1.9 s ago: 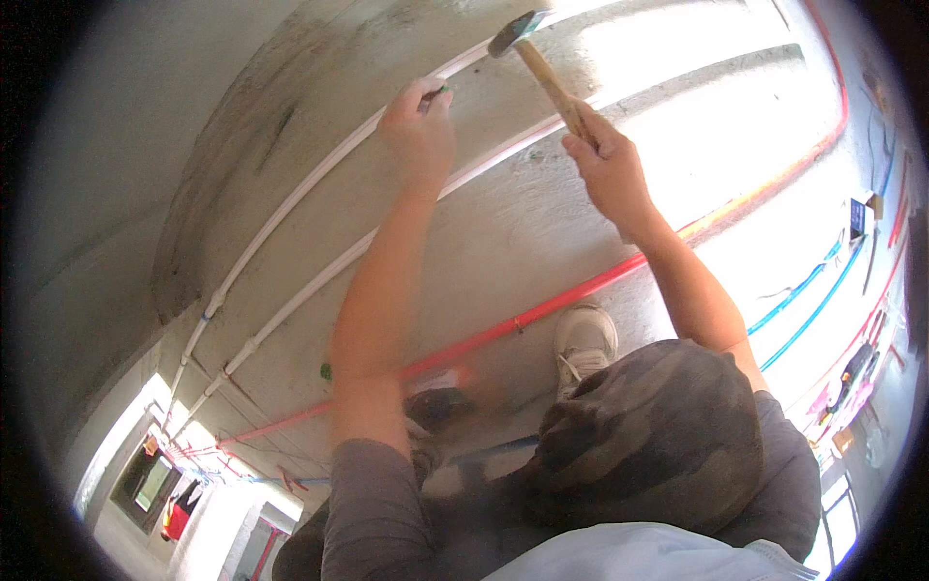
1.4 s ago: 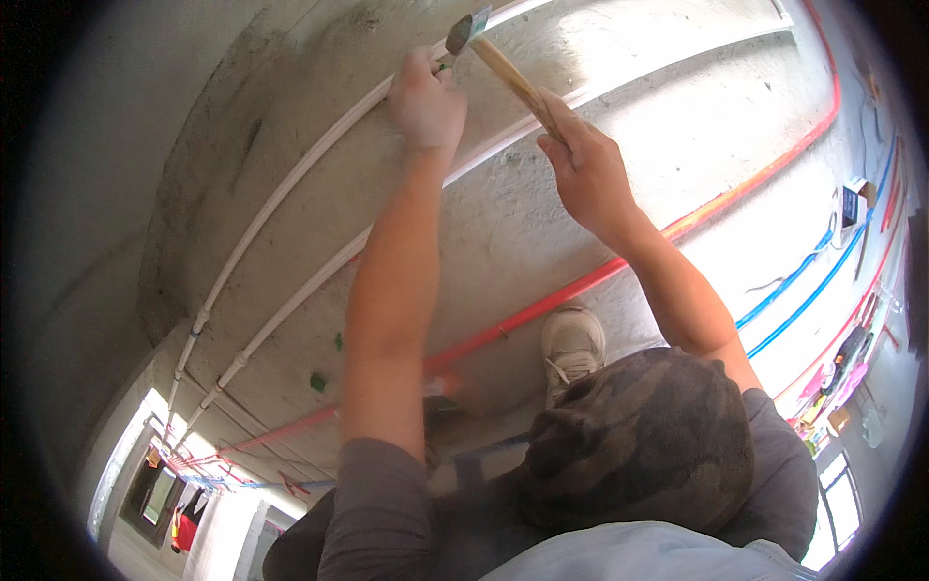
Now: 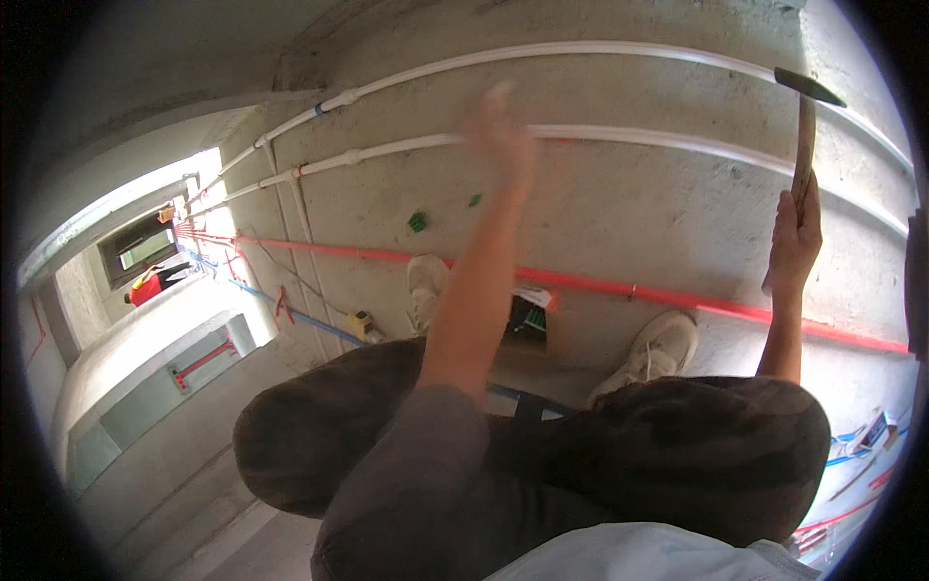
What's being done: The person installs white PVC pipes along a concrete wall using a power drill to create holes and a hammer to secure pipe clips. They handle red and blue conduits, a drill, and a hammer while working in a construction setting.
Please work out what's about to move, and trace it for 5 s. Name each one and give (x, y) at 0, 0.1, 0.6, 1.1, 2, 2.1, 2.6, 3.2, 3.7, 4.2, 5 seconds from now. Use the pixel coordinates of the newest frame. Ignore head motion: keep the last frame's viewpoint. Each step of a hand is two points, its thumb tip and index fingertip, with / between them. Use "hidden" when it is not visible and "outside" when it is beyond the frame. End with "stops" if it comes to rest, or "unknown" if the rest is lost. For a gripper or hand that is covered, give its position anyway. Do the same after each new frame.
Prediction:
wooden-handled hammer: (804, 153) (800, 153) (798, 165) (866, 220) (891, 332) (891, 326) (905, 302) hidden hidden hidden hidden
small green nail strip: (475, 200) (475, 200) (463, 209) (874, 134) hidden hidden hidden hidden hidden hidden hidden
left hand: (517, 114)/(502, 92) (446, 170)/(433, 164) (465, 209)/(450, 191) (789, 10)/outside unknown
right hand: (785, 194)/(803, 175) (778, 191)/(793, 171) (783, 204)/(798, 177) (857, 229)/(858, 212) (884, 336)/(881, 338) (883, 333)/(879, 337) (902, 309)/(897, 313) unknown

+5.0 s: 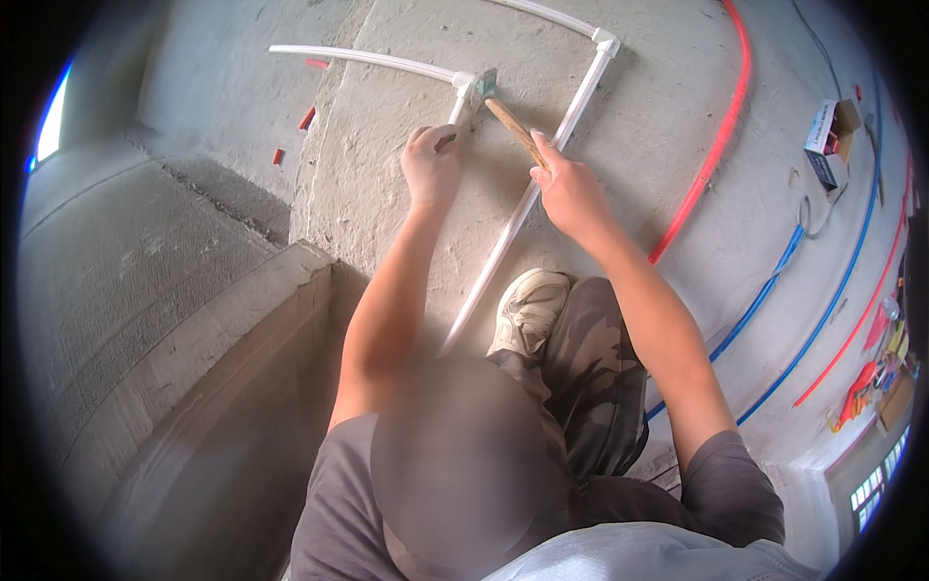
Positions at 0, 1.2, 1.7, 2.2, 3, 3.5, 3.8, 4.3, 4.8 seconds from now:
wooden-handled hammer: (517, 132) (512, 142) (487, 139) (499, 146) (598, 194) (577, 181) (545, 199) hidden hidden
left hand: (453, 144)/(453, 130) (472, 134)/(466, 125) (442, 148)/(445, 127) (445, 150)/(444, 131) (441, 180)/(438, 166) (452, 234)/(454, 228) (438, 346)/(436, 345) (481, 535)/(482, 534) (478, 477)/(466, 472)
right hand: (538, 173)/(539, 136) (548, 185)/(536, 142) (535, 190)/(511, 140) (547, 181)/(524, 143) (611, 236)/(619, 201) (596, 219)/(603, 186) (583, 223)/(587, 192) (581, 184)/(589, 162) (569, 191)/(579, 172)

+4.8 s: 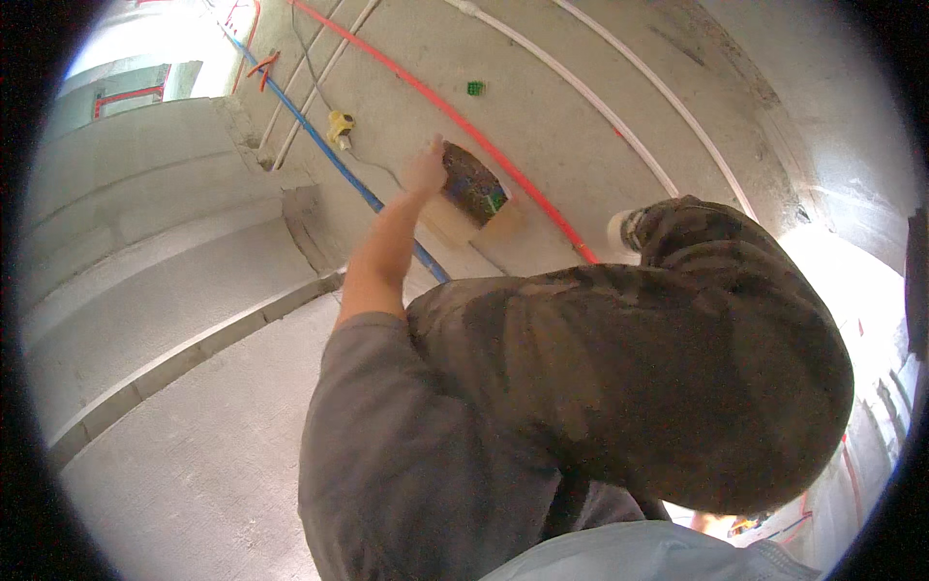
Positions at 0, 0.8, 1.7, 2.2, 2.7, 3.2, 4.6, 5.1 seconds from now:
wooden-handled hammer: hidden (675, 231) (542, 116) stops
small cardboard box of fasteners: (467, 192) (428, 73) (421, 67) stops
blue pipe clip: hidden hidden hidden (476, 31) (606, 45) (615, 53) outside outside
left hand: (437, 163)/(441, 141) (420, 68)/(422, 57) (422, 78)/(428, 60) (470, 51)/(474, 42) (591, 58)/(595, 55) (594, 65)/(585, 70) (563, 7)/outside (504, 38)/(497, 27)
right hand: (754, 397)/(755, 402) (690, 265)/(702, 277) (577, 140)/(582, 130) (556, 107)/(561, 94) (610, 72)/(604, 74) (578, 88)/(607, 79) (612, 117)/(616, 109) (640, 122)/(642, 116)

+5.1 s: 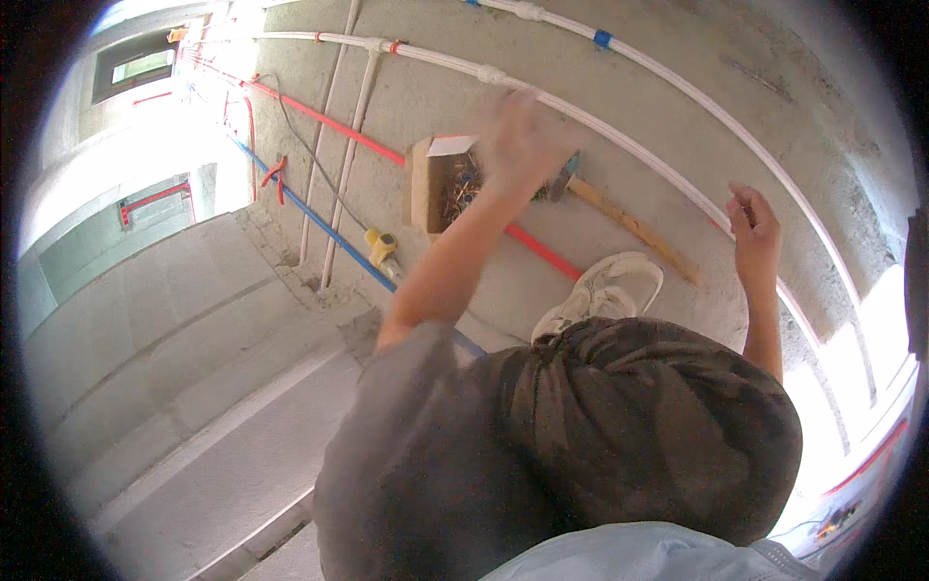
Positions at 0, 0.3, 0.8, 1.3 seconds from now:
blue pipe clip: hidden hidden (454, 185) (658, 184)
left hand: (546, 122)/(533, 106) (459, 178)/(455, 173) (452, 195)/(456, 177) (646, 191)/(657, 176)
right hand: (734, 206)/(733, 193) (715, 200)/(716, 189) (696, 214)/(696, 200) (669, 213)/(672, 180)

